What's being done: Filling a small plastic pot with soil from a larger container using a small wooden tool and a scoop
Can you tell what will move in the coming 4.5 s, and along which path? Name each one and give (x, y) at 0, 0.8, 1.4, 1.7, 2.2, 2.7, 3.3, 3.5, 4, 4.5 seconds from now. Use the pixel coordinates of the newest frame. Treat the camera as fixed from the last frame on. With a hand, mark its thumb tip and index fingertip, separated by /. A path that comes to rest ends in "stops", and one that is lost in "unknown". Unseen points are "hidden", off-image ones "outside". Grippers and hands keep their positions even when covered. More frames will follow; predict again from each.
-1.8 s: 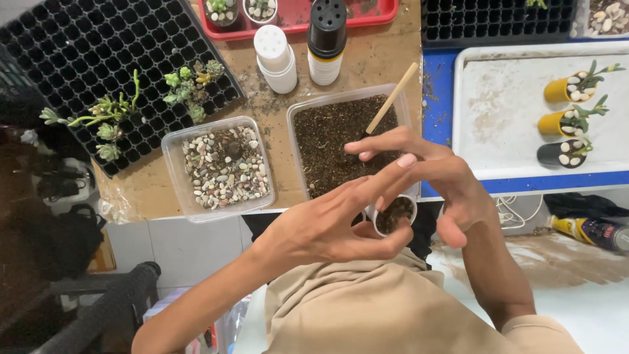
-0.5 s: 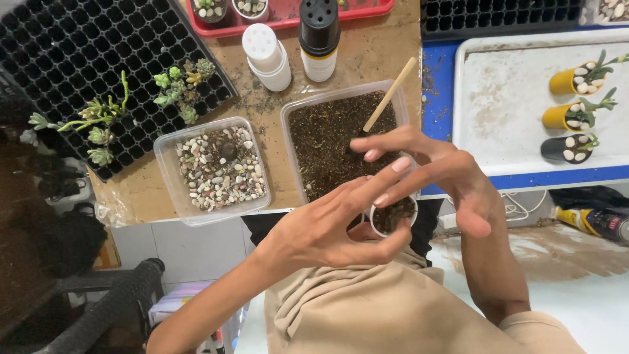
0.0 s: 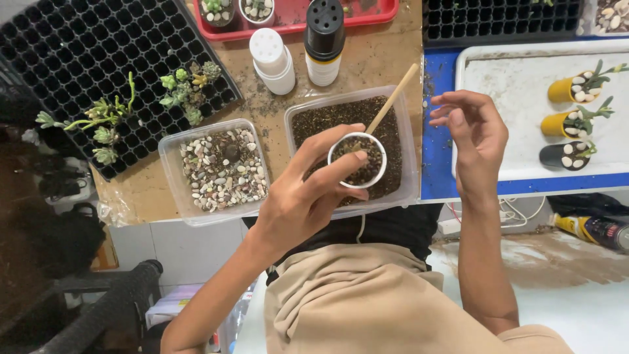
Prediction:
small white pot with succulent: (357, 161) (339, 135) (327, 124) (329, 125) (365, 172) (381, 200) (383, 209) (380, 207) (370, 177) (367, 164)
small wooden-handled trowel: (383, 110) (390, 108) (415, 126) (503, 119) (495, 120) (500, 116) (533, 85) (527, 90) (525, 82) (504, 93)
left hand: (348, 181)/(363, 160) (355, 164)/(336, 126) (344, 151)/(321, 112) (344, 154)/(325, 117) (351, 185)/(366, 172) (370, 215)/(393, 207) (380, 231)/(397, 230) (378, 230)/(397, 226) (355, 193)/(378, 183) (356, 180)/(374, 167)
right hand: (449, 112)/(449, 97) (394, 101)/(397, 84) (443, 116)/(439, 112) (613, 107)/(580, 96) (613, 70)/(569, 69) outside/(573, 34) outside outside outside outside

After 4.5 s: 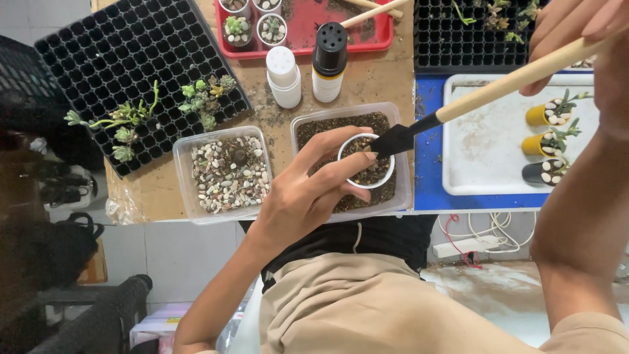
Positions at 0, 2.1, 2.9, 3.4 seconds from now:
small white pot with succulent: (367, 161) (376, 164) (325, 138) (326, 136)
small wooden-handled trowel: (476, 99) (530, 92) (423, 136) (415, 154)
left hand: (356, 178)/(373, 161) (369, 178)/(381, 169) (333, 153)/(324, 134) (333, 155)/(323, 130)
right hand: (620, 29)/(576, 36) (626, 48)/(584, 64) (463, 120)/(460, 123) (455, 141)/(447, 143)

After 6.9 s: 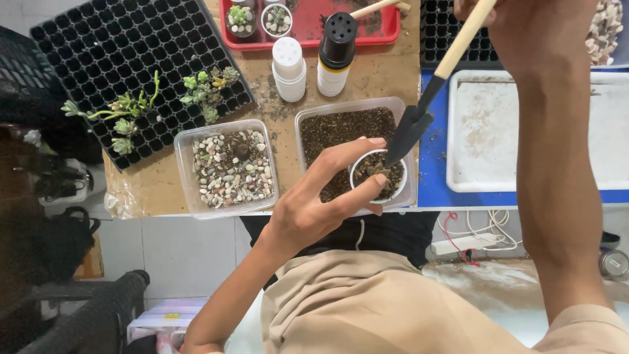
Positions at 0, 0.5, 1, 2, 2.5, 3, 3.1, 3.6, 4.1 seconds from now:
small white pot with succulent: (378, 176) (379, 179) (351, 144) (335, 130) (334, 125) (331, 126) (335, 126) (346, 129) (348, 128)
small wooden-handled trowel: hidden hidden (484, 50) (406, 149) (431, 135) (448, 129) (459, 124) (462, 101) (450, 103)
left hand: (377, 194)/(388, 183) (370, 192)/(379, 179) (362, 169)/(328, 124) (367, 155)/(325, 110) (359, 152)/(341, 98) (358, 145)/(337, 102) (356, 143)/(335, 101) (359, 149)/(346, 102) (364, 148)/(347, 103)

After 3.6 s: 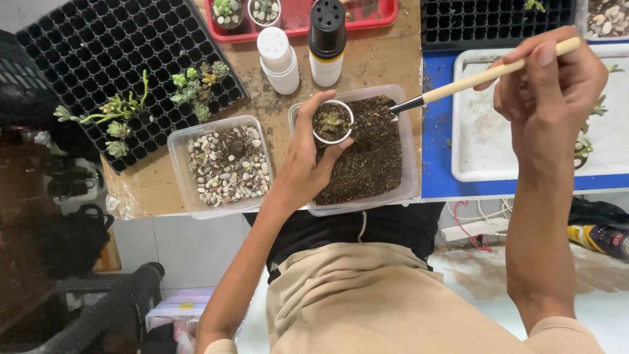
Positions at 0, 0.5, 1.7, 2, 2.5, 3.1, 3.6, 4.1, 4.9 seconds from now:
small white pot with succulent: (332, 122) (334, 121) (340, 135) (342, 145) (347, 162) (363, 185) (369, 197) (367, 175) (329, 147)
small wooden-handled trowel: (456, 87) (443, 89) (473, 83) (526, 75) (489, 77) (467, 84) (466, 80) (426, 79) (399, 147)
left hand: (348, 142)/(331, 93) (353, 140)/(331, 95) (366, 158)/(337, 134) (364, 169)/(337, 145) (365, 184)/(338, 166) (367, 203)/(363, 193) (378, 217)/(337, 155) (373, 201)/(338, 117) (349, 165)/(324, 130)
right hand: (545, 47)/(520, 62) (523, 54)/(508, 60) (622, 11)/(557, 32) (615, 20)/(593, 8) (615, 6)/(572, 2) outside/(525, 2) outside (499, 1)/(478, 23) (424, 135)/(433, 116)

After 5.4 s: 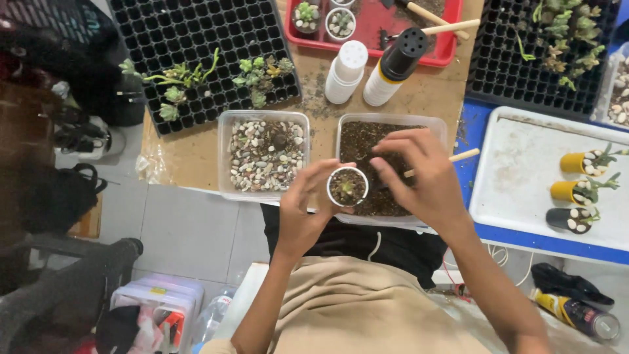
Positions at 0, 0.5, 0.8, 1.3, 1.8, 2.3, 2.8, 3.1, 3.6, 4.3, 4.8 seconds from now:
small white pot with succulent: (347, 187) (209, 174) (216, 171) (233, 164) (249, 172) (216, 160) (237, 156) (263, 160) (339, 164) (382, 179) (357, 165)
small wooden-handled trowel: (428, 166) (428, 166) (428, 166) (428, 166) (428, 166) (428, 166) (428, 166) (428, 166) (428, 166) (451, 172) (453, 154)
small grey-brown pebble: hidden hidden hidden hidden hidden hidden hidden (279, 132) (346, 159) (395, 171) (369, 160)
left hand: (353, 203)/(335, 161) (216, 190)/(192, 159) (213, 189)/(202, 156) (226, 178)/(223, 143) (239, 180)/(239, 146) (194, 182)/(202, 148) (216, 171)/(227, 141) (235, 171)/(250, 141) (319, 167)/(328, 144) (364, 175)/(382, 157) (336, 166)/(349, 144)
right hand: (375, 164)/(376, 153) (257, 113)/(254, 112) (255, 115)/(253, 114) (249, 126)/(248, 124) (245, 160)/(243, 152) (260, 129)/(259, 124) (264, 126)/(256, 126) (282, 134)/(279, 126) (351, 167)/(358, 145) (463, 166)/(453, 172) (498, 174)/(488, 180)

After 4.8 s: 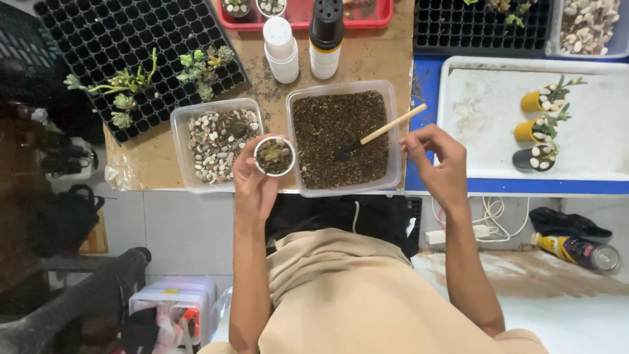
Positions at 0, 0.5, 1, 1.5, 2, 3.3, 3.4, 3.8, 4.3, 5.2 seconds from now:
small white pot with succulent: (274, 156) (249, 180) (233, 169) (230, 177) (186, 147) (162, 164) (167, 162) (170, 159) (169, 161) (158, 167)
small grey-brown pebble: (285, 149) (259, 172) (245, 163) (241, 171) hidden hidden hidden hidden hidden hidden
small cream pebble: hidden hidden hidden hidden hidden hidden (194, 144) (161, 162) (161, 157) (161, 156)
left hand: (250, 162)/(264, 138) (226, 193)/(236, 161) (206, 177)/(223, 148) (208, 182)/(224, 157) (159, 163)/(178, 135) (116, 162)/(162, 158) (122, 161)/(164, 156) (137, 157)/(164, 142) (137, 156)/(167, 145) (129, 162)/(164, 157)
right hand: (407, 136)/(402, 143) (404, 157)/(408, 159) (386, 150)/(393, 177) (392, 148)/(394, 172) (401, 139)/(418, 165) (217, 147)/(218, 145) (201, 145)/(198, 144) (165, 165)/(170, 158) (163, 160)/(174, 151) (205, 136)/(209, 135)

